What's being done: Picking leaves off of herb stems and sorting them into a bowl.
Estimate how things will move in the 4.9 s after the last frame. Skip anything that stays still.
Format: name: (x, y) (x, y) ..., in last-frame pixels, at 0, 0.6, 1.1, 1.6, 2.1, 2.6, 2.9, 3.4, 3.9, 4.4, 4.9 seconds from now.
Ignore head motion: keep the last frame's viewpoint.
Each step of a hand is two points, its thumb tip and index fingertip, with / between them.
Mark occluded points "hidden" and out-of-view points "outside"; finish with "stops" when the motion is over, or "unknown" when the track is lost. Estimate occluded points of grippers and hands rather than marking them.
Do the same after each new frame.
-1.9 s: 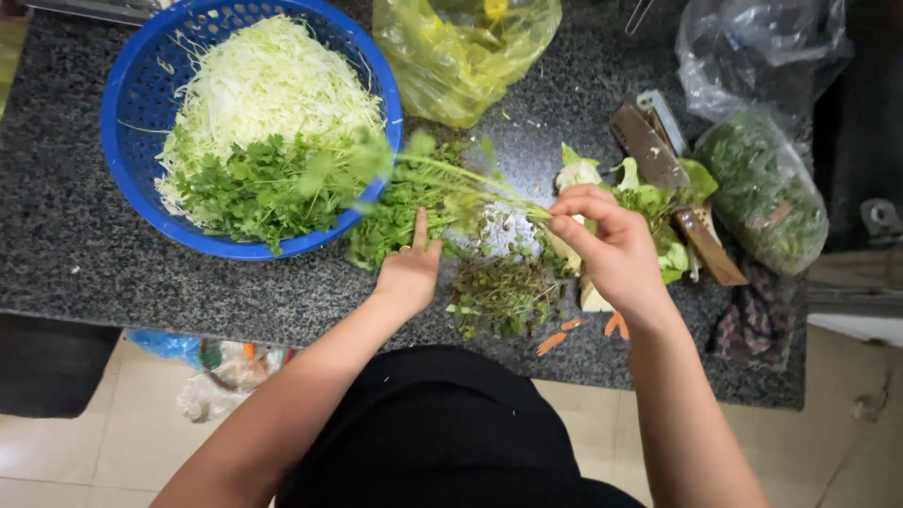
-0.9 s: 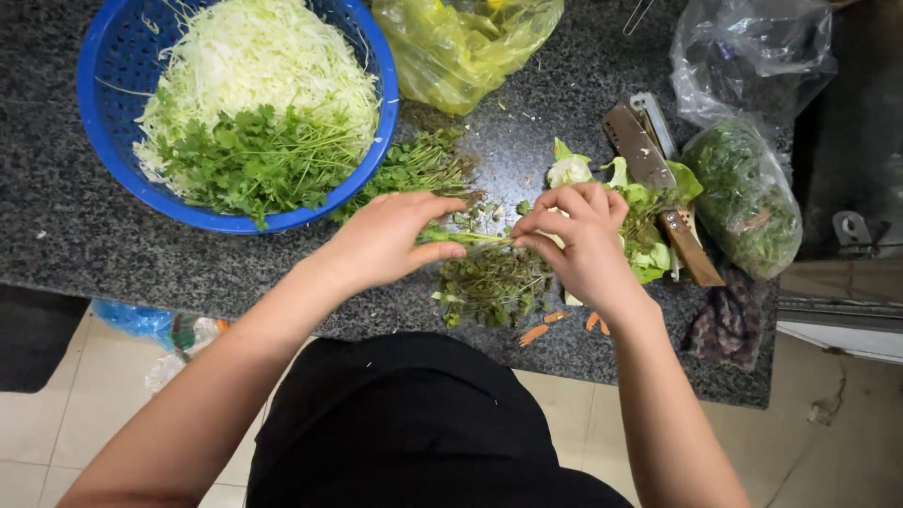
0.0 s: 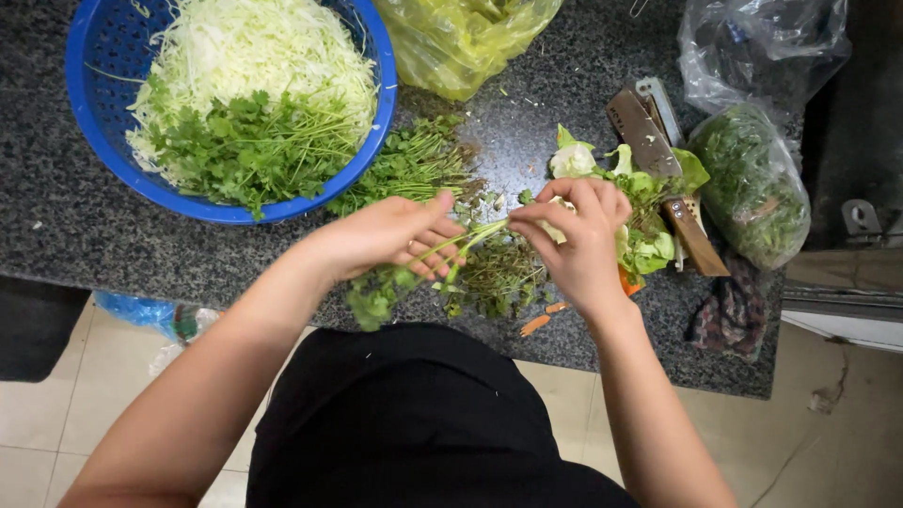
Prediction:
long cilantro sprig: (423, 258) (425, 263) (408, 254) (402, 253) (409, 246) (405, 238) (404, 234) (269, 173) (251, 134) hidden hidden
left hand: (452, 196)/(460, 241) (444, 175)/(465, 229) (452, 237)/(454, 228) (447, 238)/(448, 232) (447, 247)/(446, 260) (440, 246)/(443, 247) (442, 239)/(443, 246) (336, 177)/(341, 186) (304, 133)/(299, 107) (354, 223)/(374, 210) (342, 218)/(369, 201)
right hand: (508, 218)/(512, 211) (495, 208)/(484, 183) (493, 218)/(496, 195) (491, 227)/(488, 228) (488, 241)/(485, 233) (490, 239)/(483, 234) (478, 236)/(475, 230) (493, 267)/(505, 229) (464, 221)/(467, 210) (442, 211)/(448, 200) (477, 214)/(476, 212)

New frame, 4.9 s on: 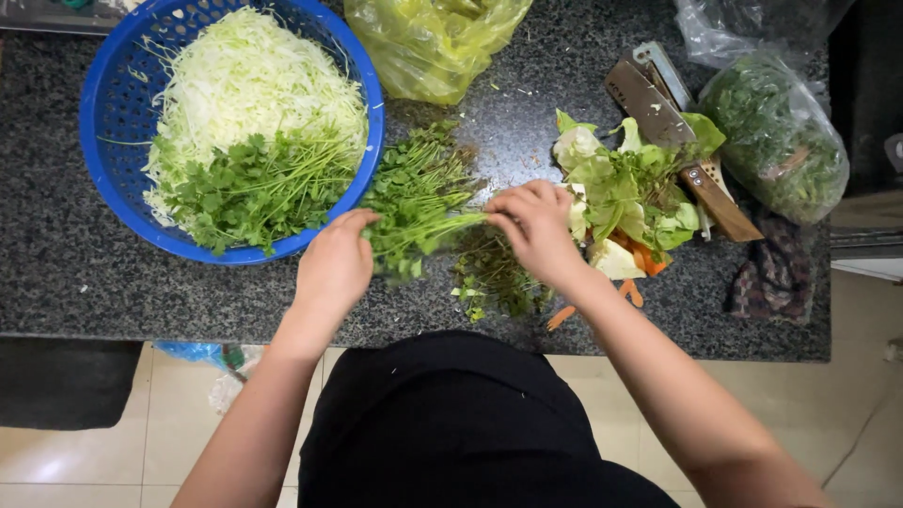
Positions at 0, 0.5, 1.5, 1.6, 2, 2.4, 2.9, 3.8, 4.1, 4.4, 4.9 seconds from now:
leafy cilantro sprig: (423, 234) (425, 265) (411, 286) (409, 286) (418, 288) (419, 286) (403, 272) (292, 214) (272, 207) (263, 202) hidden
left hand: (354, 243)/(379, 221) (427, 222)/(452, 238) (449, 259)/(455, 251) (449, 259)/(456, 252) (449, 268)/(461, 263) (451, 269)/(464, 263) (435, 270)/(446, 265) (353, 218)/(359, 207) (309, 216)/(319, 212) (305, 217)/(321, 212) (426, 267)/(449, 269)
right hand: (488, 216)/(487, 213) (501, 218)/(496, 218) (489, 235)/(481, 232) (488, 237)/(481, 235) (489, 244)/(481, 243) (492, 254)/(485, 250) (501, 227)/(496, 219) (489, 213)/(486, 202) (478, 212)/(477, 201) (479, 210)/(481, 200) (493, 219)/(494, 217)

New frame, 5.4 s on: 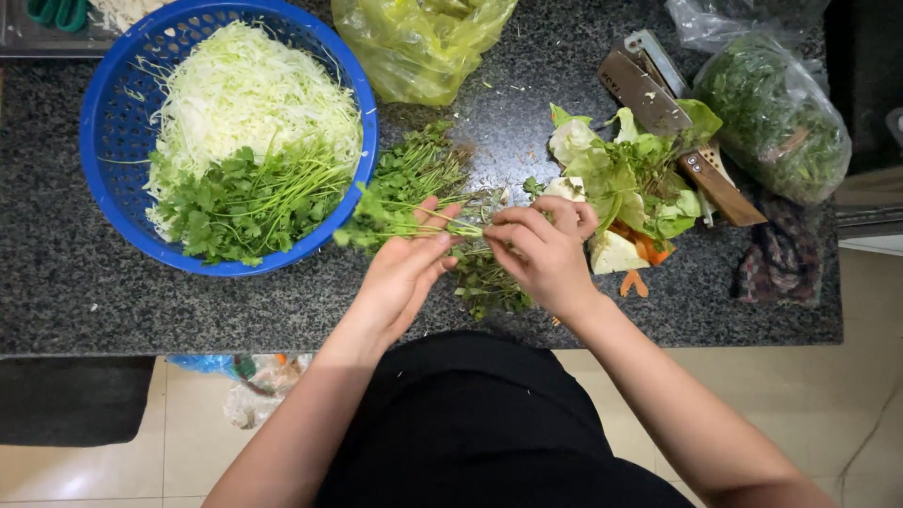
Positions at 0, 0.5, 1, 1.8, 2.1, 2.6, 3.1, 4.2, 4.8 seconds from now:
slender cilantro sprig: (402, 223) (398, 192) (412, 192) (426, 188) (417, 219) (403, 226) (382, 234) (359, 242) (281, 205)
left hand: (450, 240)/(432, 203) (446, 234)/(438, 202) (447, 236)/(433, 204) (448, 238)/(443, 231) (435, 234)/(447, 202) (439, 229)/(431, 228) (426, 241)/(424, 243) (373, 224)/(389, 230) (337, 205)/(338, 185)
right hand: (489, 234)/(486, 230) (487, 240)/(485, 235) (485, 234)/(478, 230) (504, 234)/(504, 228) (489, 242)/(489, 237) (493, 234)/(490, 227) (534, 221)/(530, 213) (488, 246)/(504, 252) (482, 231)/(490, 225)

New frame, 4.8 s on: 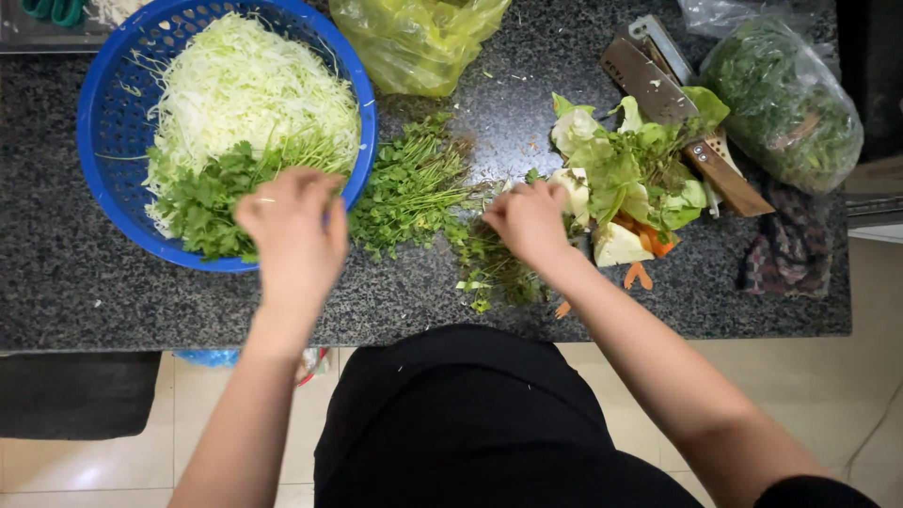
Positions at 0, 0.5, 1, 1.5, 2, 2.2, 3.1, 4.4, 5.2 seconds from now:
left hand: (338, 202)/(339, 181) (419, 241)/(429, 230) (425, 234)/(430, 213) (408, 228)/(417, 223) (197, 159)/(137, 125) (312, 192)/(308, 163) (439, 257)/(449, 230) (450, 219)/(454, 220) (207, 145)/(165, 103)
right hand: (485, 225)/(492, 220) (451, 224)/(455, 216) (437, 230)/(437, 224) (451, 253)/(451, 235) (480, 205)/(481, 199) (471, 204)/(472, 193) (481, 215)/(481, 211) (528, 197)/(519, 198) (512, 214)/(512, 206)

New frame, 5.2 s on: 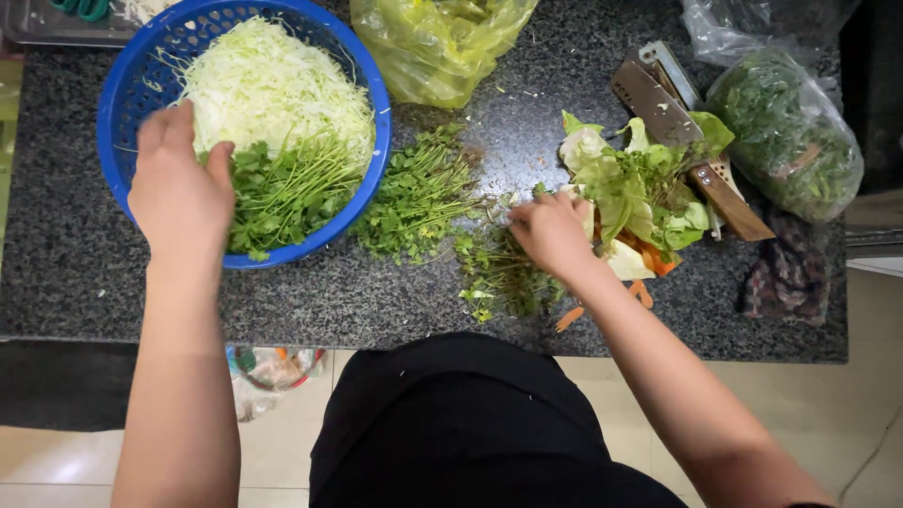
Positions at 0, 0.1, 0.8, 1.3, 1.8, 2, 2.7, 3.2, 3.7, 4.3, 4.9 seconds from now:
small bunch of cilantro stems: hidden hidden (419, 215) (421, 231) (424, 232) (424, 251) (425, 260) (427, 257) (420, 254) (431, 256) (435, 252)
left hand: (220, 149)/(183, 107) (216, 154)/(184, 106) (404, 233)/(418, 216) (436, 245)/(441, 215) (427, 237)/(437, 241) (430, 237)/(446, 248) (437, 251)/(450, 262) (430, 259)/(441, 274) (421, 257)/(434, 261) (430, 259)/(437, 261) (439, 260)/(443, 272)
right hand: (513, 228)/(513, 220) (488, 216)/(491, 209) (479, 220)/(483, 215) (496, 229)/(496, 225) (492, 216)/(519, 166) (473, 233)/(498, 178) (479, 228)/(483, 224) (479, 234)/(480, 178) (484, 240)/(480, 239) (500, 247)/(494, 243) (528, 264)/(523, 251)

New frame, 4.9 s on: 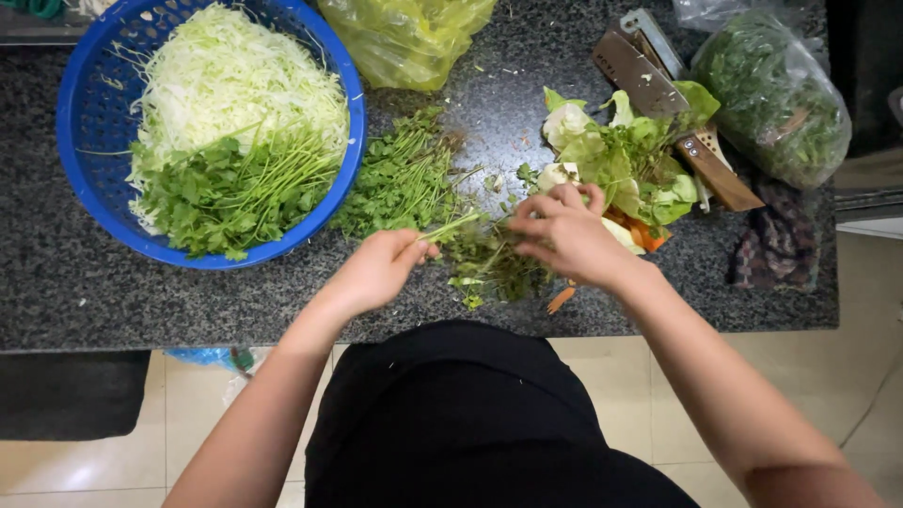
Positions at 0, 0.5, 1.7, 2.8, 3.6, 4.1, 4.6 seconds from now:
small bunch of cilantro stems: (420, 240) (424, 240) (417, 253) (405, 212) (244, 183) (242, 164) (250, 155)
left hand: (424, 247)/(430, 259) (430, 239)/(438, 264) (429, 247)/(444, 262) (390, 200)/(422, 188) (249, 185)/(262, 180) (257, 146)/(249, 138) (334, 191)/(332, 181)
right hand: (516, 247)/(511, 234) (478, 229)/(476, 221) (474, 219)/(473, 218) (482, 218)/(479, 210) (484, 225)/(480, 222) (481, 225)/(476, 221) (483, 213)/(483, 208)

